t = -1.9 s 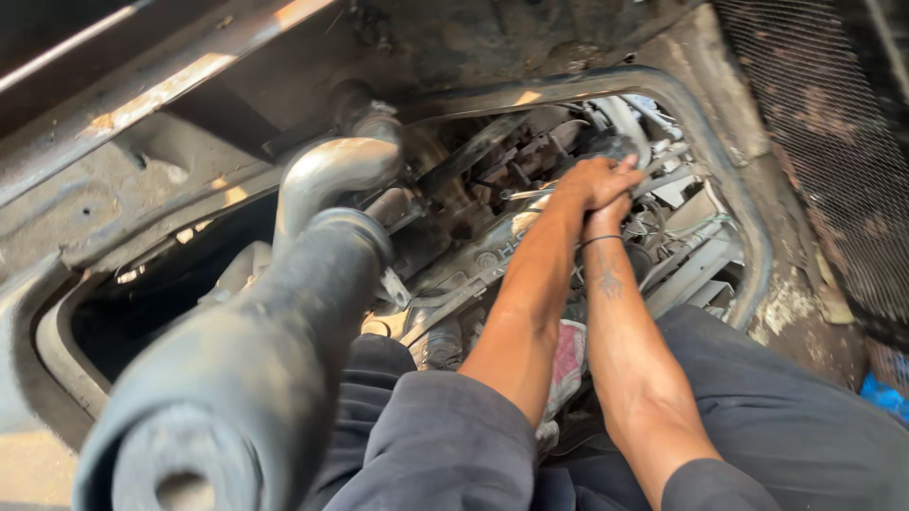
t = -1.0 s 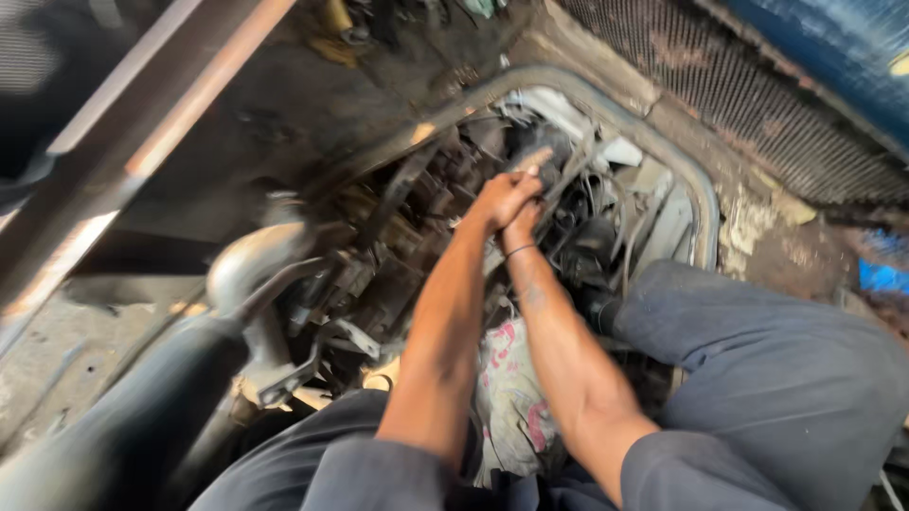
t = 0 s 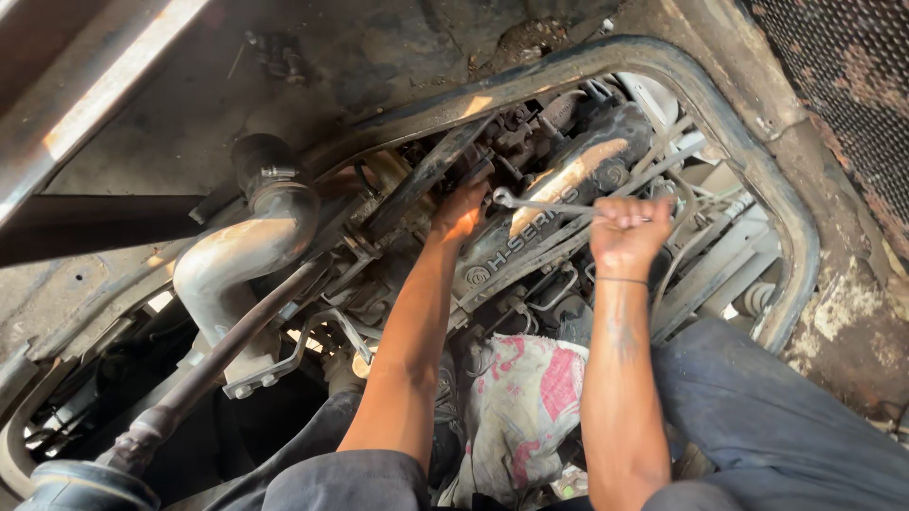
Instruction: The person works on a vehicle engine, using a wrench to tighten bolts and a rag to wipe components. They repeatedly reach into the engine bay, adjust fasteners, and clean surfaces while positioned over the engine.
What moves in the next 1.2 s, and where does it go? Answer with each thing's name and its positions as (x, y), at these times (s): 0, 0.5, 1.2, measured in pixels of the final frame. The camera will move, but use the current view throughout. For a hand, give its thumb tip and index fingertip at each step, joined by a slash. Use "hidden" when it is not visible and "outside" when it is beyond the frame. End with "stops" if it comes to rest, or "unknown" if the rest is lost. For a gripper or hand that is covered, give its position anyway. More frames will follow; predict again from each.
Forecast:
left hand: (503, 166)/(514, 153) (501, 159)/(504, 150) (487, 176)/(483, 162)

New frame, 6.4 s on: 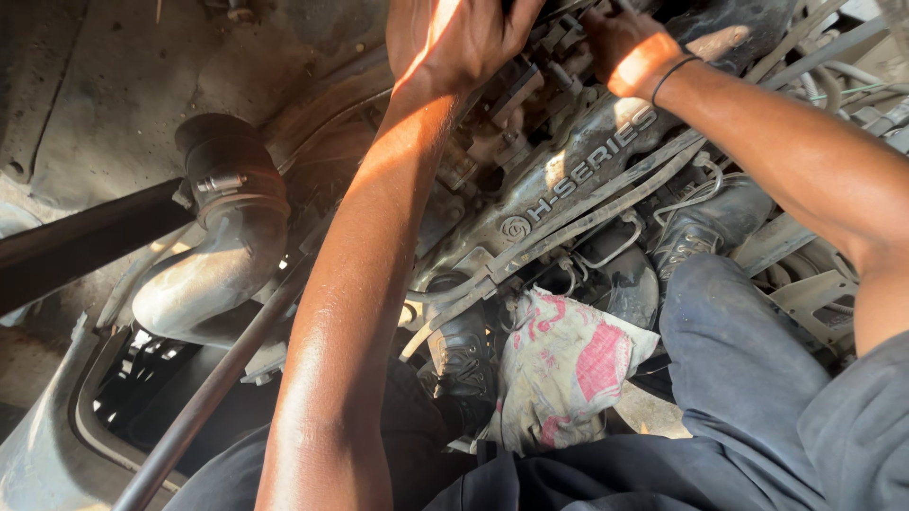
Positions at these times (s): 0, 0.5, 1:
right hand: (600, 39)/(585, 17) (596, 49)/(560, 0) (606, 22)/(610, 5)

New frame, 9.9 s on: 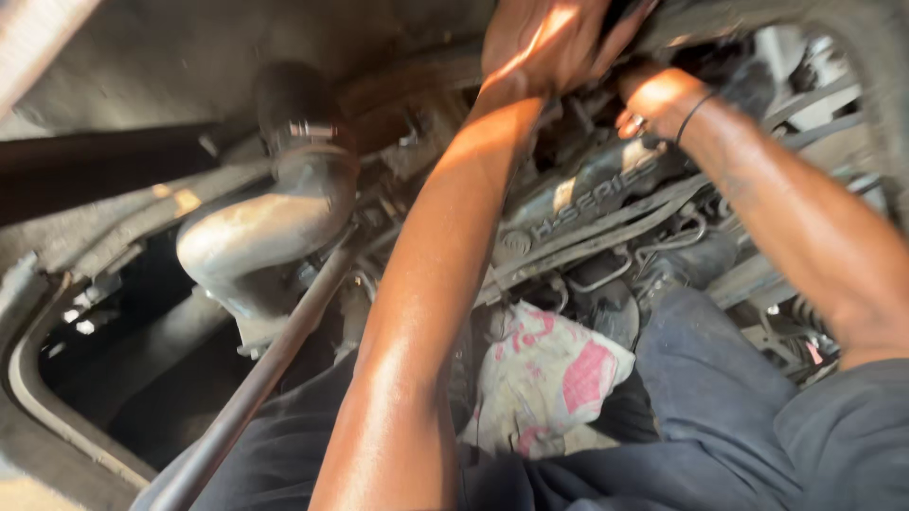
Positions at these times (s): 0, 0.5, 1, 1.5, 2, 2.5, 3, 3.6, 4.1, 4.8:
slim metal ring spanner: (629, 111) (612, 90) (610, 94) (608, 98) (605, 102) (616, 102) (622, 98) hidden hidden (617, 100)
right hand: (625, 72)/(613, 89) (684, 60)/(628, 48) (670, 12)/outside outside (606, 57)/(599, 54) (604, 65)/(600, 79) (626, 62)/(629, 64) (643, 0)/outside (635, 11)/(616, 6) (618, 56)/(612, 48)

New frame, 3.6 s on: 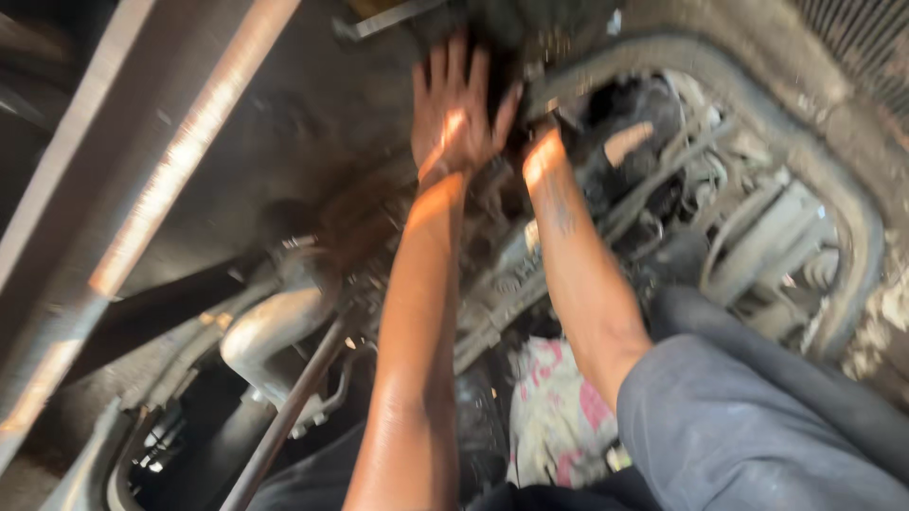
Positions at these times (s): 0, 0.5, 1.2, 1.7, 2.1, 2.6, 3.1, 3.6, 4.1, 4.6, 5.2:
long silver ring spanner: (398, 16) hidden hidden hidden hidden hidden hidden hidden hidden (611, 223) (592, 211)
right hand: (542, 85)/(521, 76) (540, 92)/(523, 94) (540, 126)/(532, 122) (542, 127)/(537, 127) (531, 133)/(532, 135) (553, 154)/(550, 170) (570, 132)/(561, 162) (554, 160)/(557, 168) outside (616, 225)/(616, 229) (593, 216)/(608, 224)

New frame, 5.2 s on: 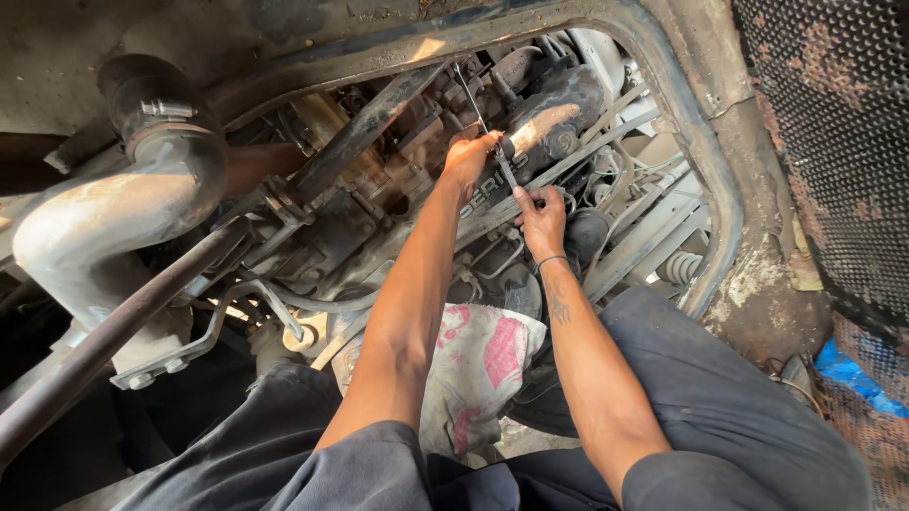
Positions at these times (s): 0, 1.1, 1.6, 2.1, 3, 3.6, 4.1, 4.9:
long silver ring spanner: (514, 185) (516, 168) (521, 181) (508, 139) outside (674, 1) stops
slim metal ring spanner: (474, 105) (472, 93) (469, 93) (475, 75) (475, 79) (471, 86) stops
left hand: (505, 119)/(507, 122) (531, 111)/(555, 134) (461, 84)/(515, 84) (468, 45)/(493, 35) (463, 45)/(477, 44) (469, 55)/(487, 68) (463, 67)/(475, 69) (463, 68)/(477, 76)
right hand: (514, 190)/(526, 200) (530, 181)/(521, 192) (526, 188)/(517, 210) (505, 138)/(492, 155) (644, 10)/outside (806, 457)/(833, 439) outside (592, 72)/(583, 88)

